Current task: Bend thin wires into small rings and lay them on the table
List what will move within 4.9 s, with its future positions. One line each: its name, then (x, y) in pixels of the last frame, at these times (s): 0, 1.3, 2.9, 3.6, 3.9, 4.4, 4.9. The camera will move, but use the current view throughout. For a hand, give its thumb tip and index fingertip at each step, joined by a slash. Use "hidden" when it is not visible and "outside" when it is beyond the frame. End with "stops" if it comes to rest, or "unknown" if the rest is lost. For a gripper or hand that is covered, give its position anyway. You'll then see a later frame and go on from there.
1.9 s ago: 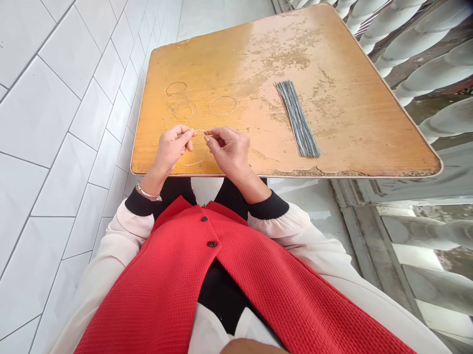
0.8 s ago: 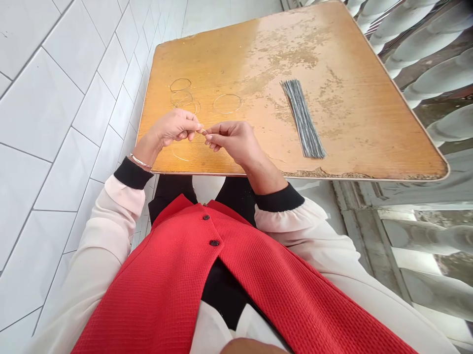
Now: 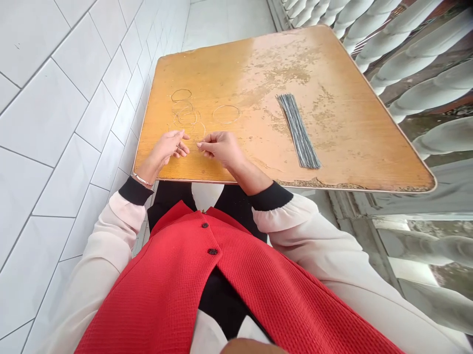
thin wire ring: (191, 128) (202, 129) (192, 141) (193, 148) (192, 148) (194, 148) (198, 151)
left hand: (187, 124)/(188, 140) (190, 139)/(188, 140) (182, 144)/(177, 154) (181, 157)/(180, 158) (182, 159)/(185, 143) (189, 163)/(192, 138) (190, 164)/(195, 139)
right hand: (192, 147)/(202, 148) (202, 140)/(211, 144) (206, 147)/(209, 152) (203, 154)/(202, 157) (204, 156)/(203, 158) (205, 160)/(193, 139) (203, 162)/(191, 142)

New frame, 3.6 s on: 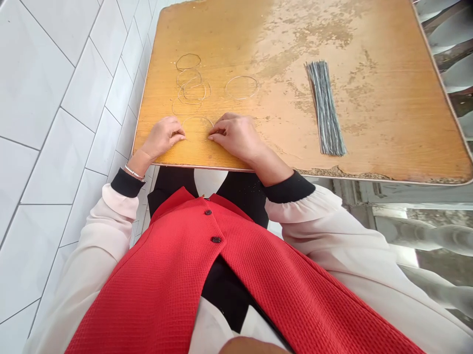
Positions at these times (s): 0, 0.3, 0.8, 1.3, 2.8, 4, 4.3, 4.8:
thin wire ring: (197, 128) (197, 128) (198, 129) (203, 131) (217, 140) (198, 129) (198, 128) (186, 128)
left hand: (184, 139)/(183, 140) (185, 142)/(189, 122) (192, 145)/(197, 116) (194, 146)/(201, 118) (193, 139)/(195, 124) (202, 147)/(202, 123) (196, 144)/(198, 123) (178, 135)/(188, 120)
right hand: (208, 136)/(207, 139) (209, 137)/(208, 140) (209, 142)/(197, 118) (208, 144)/(196, 122) (226, 127)/(217, 125) (214, 133)/(204, 135) (215, 142)/(206, 142) (189, 152)/(186, 144)

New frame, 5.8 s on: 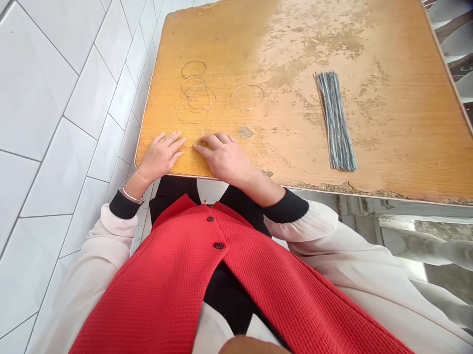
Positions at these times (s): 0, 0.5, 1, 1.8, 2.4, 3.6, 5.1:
thin wire ring: (188, 136) (187, 132) (187, 132) (187, 132) (187, 132) (176, 130) (225, 65)
thin silver wire: hidden hidden hidden (349, 108) (373, 86) (325, 128) (325, 128)
left hand: (182, 152)/(187, 141) (178, 150)/(186, 140) (197, 161)/(200, 145) (159, 122)/(165, 118) (156, 124)/(164, 122) (165, 129)/(168, 122) (203, 64)/(208, 68)
right hand: (203, 153)/(190, 149) (238, 138)/(223, 138) (332, 141)/(344, 138) (353, 143)/(350, 138) (377, 140)/(371, 131) (187, 127)/(188, 131) (240, 77)/(240, 73)

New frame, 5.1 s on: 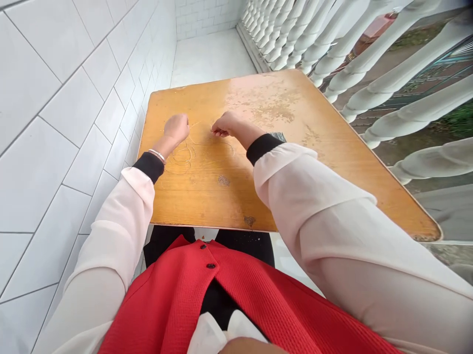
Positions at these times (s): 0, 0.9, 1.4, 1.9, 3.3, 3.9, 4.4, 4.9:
thin silver wire: (289, 175) (289, 175) (289, 175) (289, 175) (255, 158) (234, 170) (234, 176) (236, 180)
thin straight silver wire: hidden hidden hidden hidden (256, 160) (236, 173) (235, 179) (238, 183)
left hand: (183, 126)/(188, 127) (197, 141)/(196, 137) (198, 136)/(199, 132) (176, 147)/(182, 138) (204, 151)/(211, 139) (218, 156)/(218, 161) (210, 161)/(213, 164) (214, 160)/(212, 164)
right hand: (214, 133)/(213, 131) (224, 132)/(215, 133) (226, 137)/(222, 136) (291, 147)/(297, 151) (260, 163)/(254, 167) (223, 164)/(229, 168) (222, 168)/(226, 168) (214, 167)/(226, 171)

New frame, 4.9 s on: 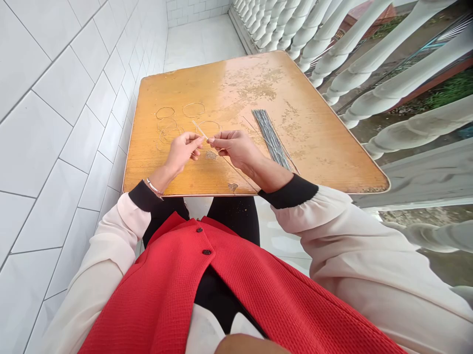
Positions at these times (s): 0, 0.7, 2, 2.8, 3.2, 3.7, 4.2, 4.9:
thin silver wire: (223, 156) (223, 159) (244, 169) (234, 168) (193, 148) (186, 140) (182, 135) (185, 116)
thin straight silver wire: (223, 156) (223, 158) (262, 134) (267, 143) stops
left hand: (202, 138)/(201, 142) (203, 141)/(204, 146) (181, 133)/(180, 136) (175, 128)/(173, 133) (156, 138)/(155, 131) (150, 135)/(151, 143) (146, 140)/(144, 143) (155, 135)/(156, 133)
right hand: (203, 144)/(213, 147) (202, 145)/(210, 149) (253, 128)/(248, 132) (211, 161)/(206, 161) (192, 147)/(188, 152) (204, 145)/(203, 151) (211, 141)/(206, 146) (212, 128)/(208, 133)

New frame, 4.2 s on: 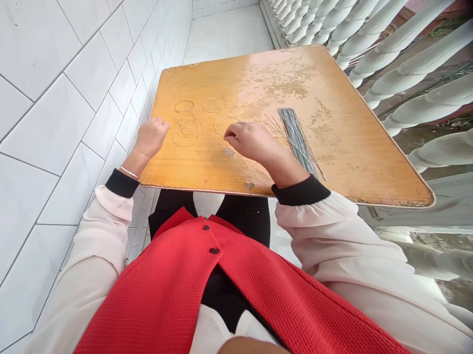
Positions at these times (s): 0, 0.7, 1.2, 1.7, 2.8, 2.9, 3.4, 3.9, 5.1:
thin silver wire: (198, 130) (203, 110) (203, 106) (201, 91) (204, 99) (204, 99) (202, 104) (204, 107) (207, 124)
left hand: (162, 132)/(160, 134) (171, 127)/(173, 126) (177, 122)/(177, 125) (186, 114)/(189, 118) (189, 115)/(191, 118) (188, 115)/(190, 118) (191, 119)/(194, 121) (194, 120)/(198, 121) (206, 121)/(203, 132)
right hand: (229, 137)/(223, 143) (232, 123)/(227, 129) (227, 118)/(226, 127) (219, 120)/(218, 123) (214, 121)/(215, 123) (215, 121)/(217, 123) (214, 122)/(217, 122) (211, 124)/(212, 124) (206, 126)/(211, 132)

